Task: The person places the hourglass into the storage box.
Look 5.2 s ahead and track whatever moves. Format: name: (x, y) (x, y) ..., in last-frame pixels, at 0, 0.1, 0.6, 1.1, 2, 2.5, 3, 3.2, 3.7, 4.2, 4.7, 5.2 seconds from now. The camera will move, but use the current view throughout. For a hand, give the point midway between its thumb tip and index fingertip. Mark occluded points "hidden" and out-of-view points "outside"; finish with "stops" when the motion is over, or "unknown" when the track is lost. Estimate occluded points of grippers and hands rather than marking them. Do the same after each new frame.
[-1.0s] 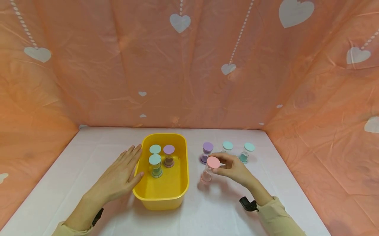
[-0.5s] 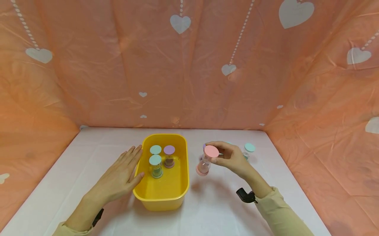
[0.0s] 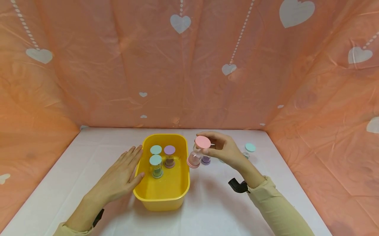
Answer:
pink hourglass: (198, 152) (196, 151) (179, 151) (169, 159) (168, 163) (169, 165) stops
right hand: (197, 144) (194, 143) (177, 144) (166, 155) (164, 160) (166, 161) (166, 161) (166, 163) (167, 163) (167, 160) (167, 156) (189, 142)

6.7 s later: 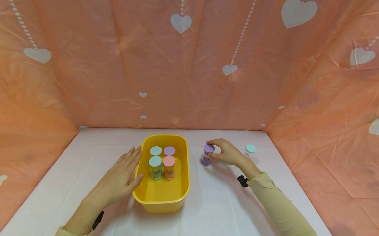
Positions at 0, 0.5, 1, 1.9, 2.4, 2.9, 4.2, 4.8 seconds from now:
purple hourglass: (207, 155) (207, 155) (207, 155) (205, 149) (205, 144) (201, 140) (162, 163) (157, 174)
right hand: (206, 149) (205, 150) (205, 151) (203, 144) (203, 137) (199, 133) (157, 159) (151, 173)

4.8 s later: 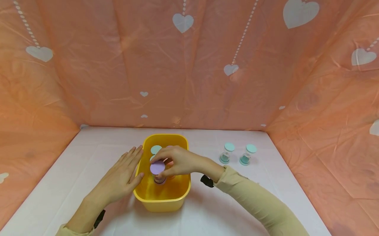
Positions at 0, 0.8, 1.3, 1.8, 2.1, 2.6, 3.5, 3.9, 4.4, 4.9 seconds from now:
purple hourglass: (158, 173) (154, 180) stops
right hand: (152, 172) (151, 177) (149, 176) (149, 176) (151, 172) (166, 157) (217, 138) (228, 141) (229, 146) (227, 146)

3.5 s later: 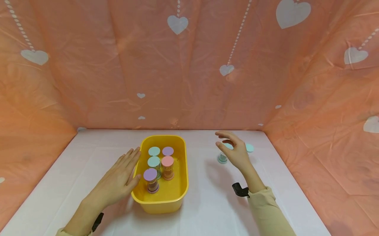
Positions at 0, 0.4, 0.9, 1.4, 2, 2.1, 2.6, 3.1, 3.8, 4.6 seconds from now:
mint green hourglass: (224, 154) (224, 154) (224, 154) (224, 153) (225, 153) (225, 153) (222, 154) (216, 150) (207, 151) (183, 155)
right hand: (214, 138) (225, 141) (226, 146) (224, 146) (224, 146) (224, 146) (221, 146) (214, 142) (204, 143) (179, 148)

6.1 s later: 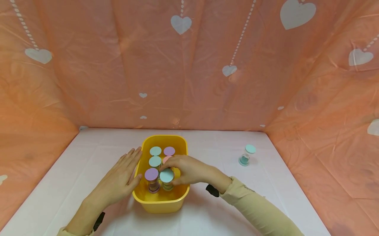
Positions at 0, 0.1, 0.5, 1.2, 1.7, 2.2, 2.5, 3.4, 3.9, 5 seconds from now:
right hand: (163, 179) (164, 179) (164, 177) (163, 177) (164, 178) (164, 178) (166, 173) (202, 147) (234, 143) (250, 149)

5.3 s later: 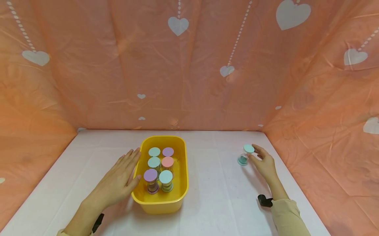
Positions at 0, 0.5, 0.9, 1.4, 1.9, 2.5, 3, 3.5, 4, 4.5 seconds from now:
mint green hourglass: (245, 155) (245, 155) (246, 155) (245, 154) (237, 152) (223, 150) (208, 147) (188, 147) (170, 157) (158, 173)
right hand: (249, 149) (248, 149) (248, 149) (247, 148) (239, 146) (224, 143) (208, 140) (188, 140) (169, 149) (155, 168)

